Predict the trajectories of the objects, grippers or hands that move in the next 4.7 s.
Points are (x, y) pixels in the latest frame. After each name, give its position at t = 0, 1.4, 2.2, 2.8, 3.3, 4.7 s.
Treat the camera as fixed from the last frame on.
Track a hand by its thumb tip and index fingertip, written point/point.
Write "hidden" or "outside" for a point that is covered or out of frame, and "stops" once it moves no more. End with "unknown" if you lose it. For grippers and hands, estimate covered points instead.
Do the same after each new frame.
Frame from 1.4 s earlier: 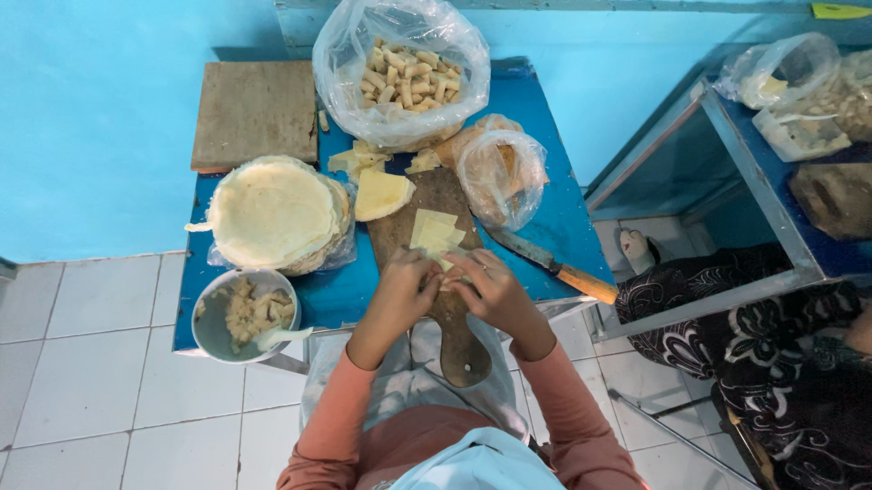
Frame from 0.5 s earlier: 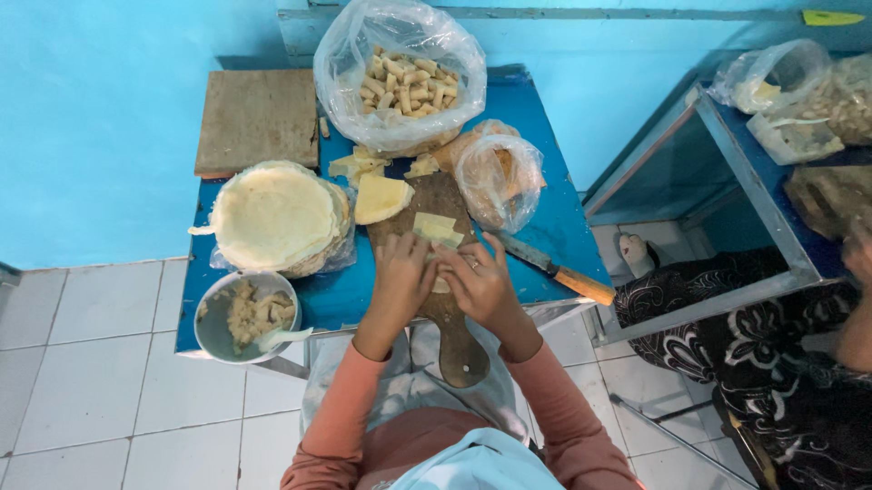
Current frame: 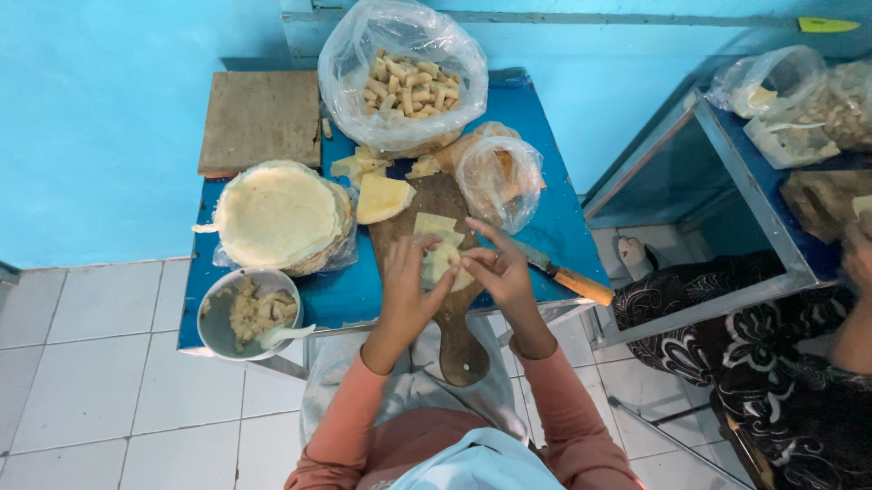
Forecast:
white plastic spoon: (493, 204) (500, 205) (517, 186) (523, 187) (545, 189) (487, 251)
left hand: (453, 271)/(438, 242) (424, 269)/(410, 249) (423, 270)/(410, 251) (425, 276)/(413, 255) (426, 285)/(408, 264) (429, 279)/(427, 274)
right hand: (468, 263)/(472, 224) (515, 216)/(521, 185) (518, 182)/(526, 157) (552, 179)/(562, 159) (586, 190)/(600, 171) (527, 262)/(533, 256)

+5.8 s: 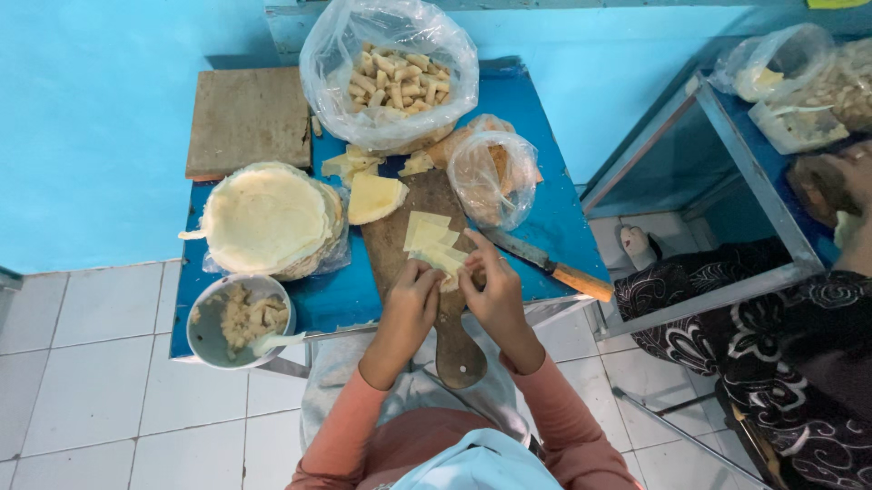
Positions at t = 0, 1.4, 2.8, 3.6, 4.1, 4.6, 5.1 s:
pale yellow pastry wrapper piece: (448, 276) (442, 268) (435, 255) (434, 250) (432, 244) (447, 260) (481, 270)
left hand: (436, 285)/(442, 277) (440, 284)/(441, 277) (432, 270)/(432, 264) (430, 265)/(427, 259) (415, 252)/(408, 235) (447, 273)/(428, 232) (409, 267)/(388, 232)
right hand: (461, 272)/(468, 231) (452, 289)/(447, 253) (449, 265)/(429, 235) (443, 264)/(436, 243) (447, 243)/(449, 212) (462, 269)/(455, 225) (486, 269)/(458, 227)

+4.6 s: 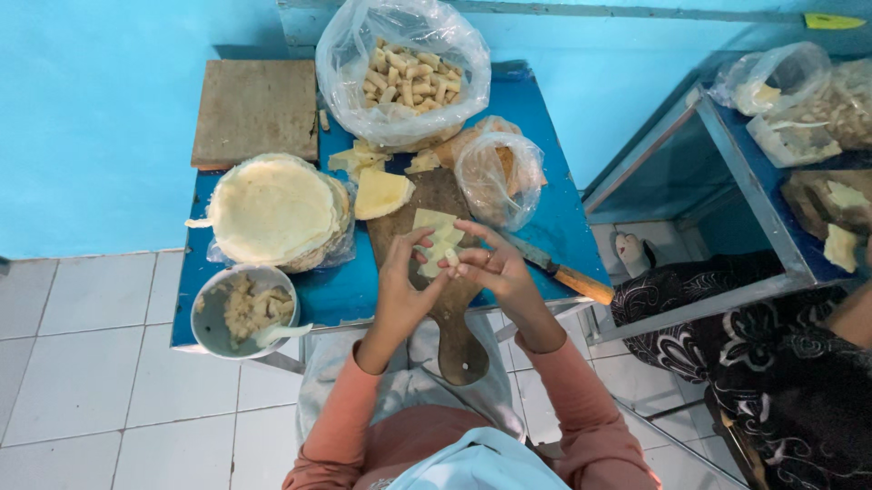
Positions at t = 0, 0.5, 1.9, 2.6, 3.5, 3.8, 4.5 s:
white plastic spoon: (504, 200) (504, 200) (512, 191) (546, 193) (471, 249) stops
pale yellow pastry wrapper piece: (450, 259) (481, 270) hidden hidden hidden hidden hidden
left hand: (448, 272)/(432, 230) (410, 265)/(391, 229) (422, 266)/(414, 247) (430, 273)/(413, 266) (443, 278)/(447, 251) (440, 277)/(440, 249) (441, 282)/(439, 255)
right hand: (463, 269)/(457, 225) (486, 269)/(459, 227) (516, 185)/(518, 155) (584, 197)/(602, 171) (498, 243)/(506, 217) stops

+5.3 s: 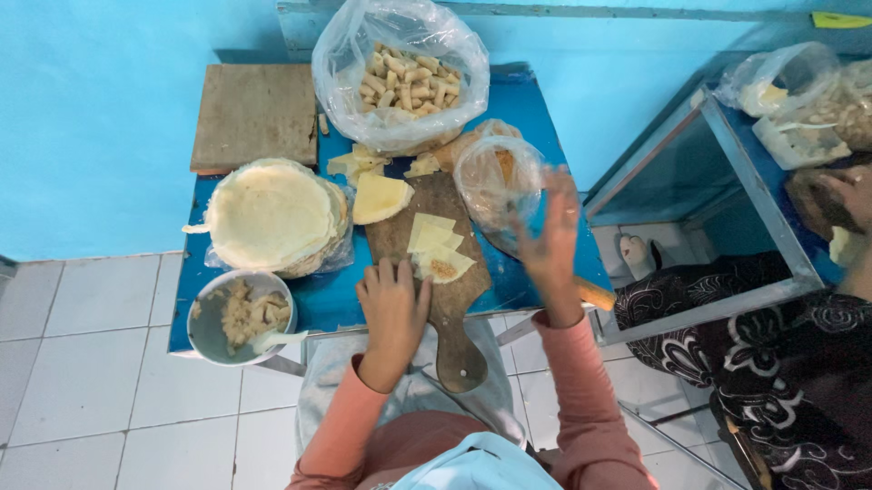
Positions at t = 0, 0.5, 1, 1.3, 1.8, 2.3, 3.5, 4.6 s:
left hand: (428, 280)/(409, 263) (429, 278)/(417, 271) (432, 274)/(422, 258) (439, 271)/(439, 262) (442, 276)/(441, 272) (442, 278)/(439, 260) (435, 274)/(437, 267) (430, 266)/(429, 258)
right hand: (509, 218)/(547, 173) (448, 259)/(459, 211) (465, 264)/(473, 227) (467, 264)/(475, 226) (464, 260)/(478, 218) (450, 277)/(449, 240) (452, 273)/(444, 233) (445, 264)/(433, 230)

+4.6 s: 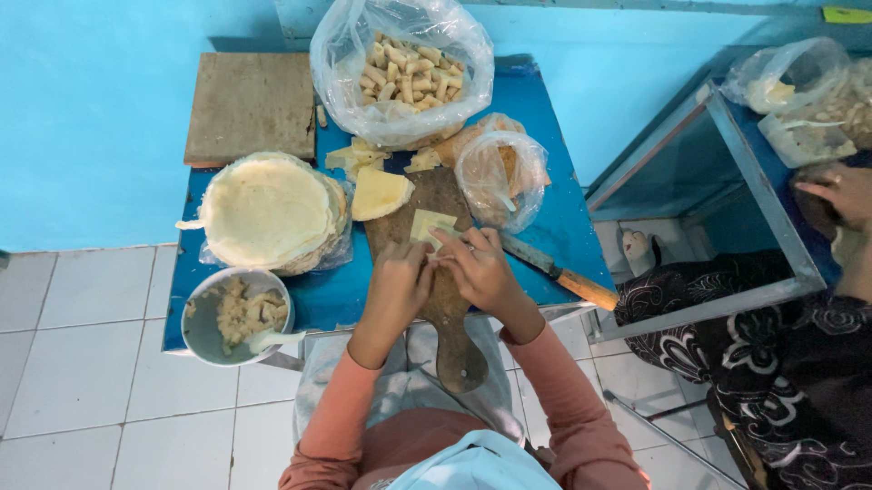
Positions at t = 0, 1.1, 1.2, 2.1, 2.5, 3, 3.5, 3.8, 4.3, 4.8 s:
white plastic spoon: (503, 196) (503, 196) (503, 196) (509, 183) (517, 170) (516, 181) (539, 199) (445, 255) (430, 261) (430, 265)
pale yellow pastry wrapper piece: (435, 252) (460, 245) (470, 256) hidden hidden hidden hidden hidden hidden hidden
pale yellow pastry wrapper piece: (439, 240) (439, 240) (439, 240) (439, 240) (436, 241) (414, 266) stops
left hand: (429, 262)/(429, 254) (437, 254)/(421, 224) (425, 253)/(408, 226) (423, 251)/(411, 247) (422, 247)/(412, 231) (396, 274)/(388, 259) (395, 274)/(390, 258) (395, 273)/(389, 256) (397, 266)/(391, 249) (399, 265)/(394, 252)
right hand: (445, 260)/(433, 226) (462, 257)/(465, 209) (475, 267)/(465, 220) (509, 191)/(519, 158) (527, 173)/(531, 146) (544, 171)/(548, 147) (584, 200)/(595, 177) (479, 245)/(481, 222) (478, 267)/(475, 257) (481, 272)/(475, 265)

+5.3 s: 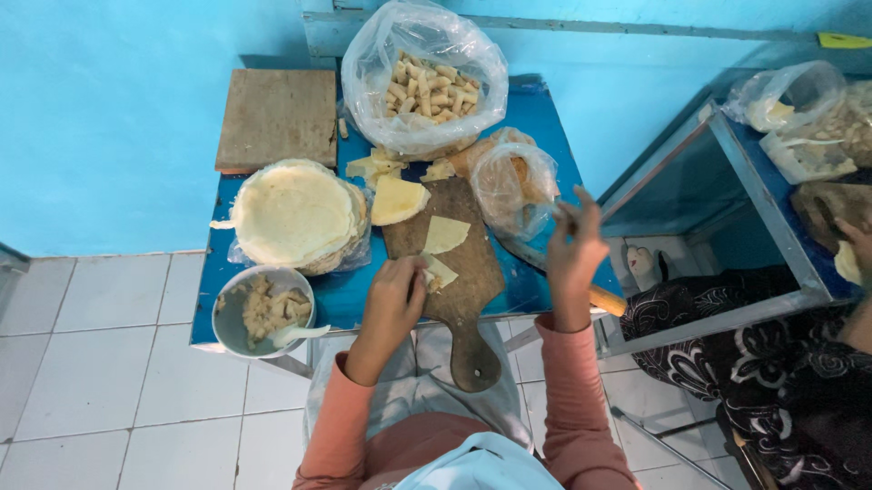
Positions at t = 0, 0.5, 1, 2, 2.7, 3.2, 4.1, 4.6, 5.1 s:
white plastic spoon: (545, 208) (545, 233) stops
pale yellow pastry wrapper piece: (436, 274) (438, 272) (435, 268) (433, 265) (430, 264) (429, 258) (421, 252) (449, 252) hidden
left hand: (422, 276)/(423, 266) (429, 281)/(427, 275) (434, 281)/(430, 270) (427, 281)/(430, 274) (423, 281)/(424, 271) (422, 270)/(423, 265) (412, 249)/(408, 228) (441, 258)/(420, 222) (438, 256)/(423, 229)
right hand: (563, 211)/(583, 186) (451, 278)/(455, 240) (440, 279)/(445, 234) (441, 285)/(435, 243) (438, 280)/(424, 244) (439, 267)/(423, 222) (433, 261)/(414, 228) (457, 254)/(448, 214) (526, 136)/(553, 74)

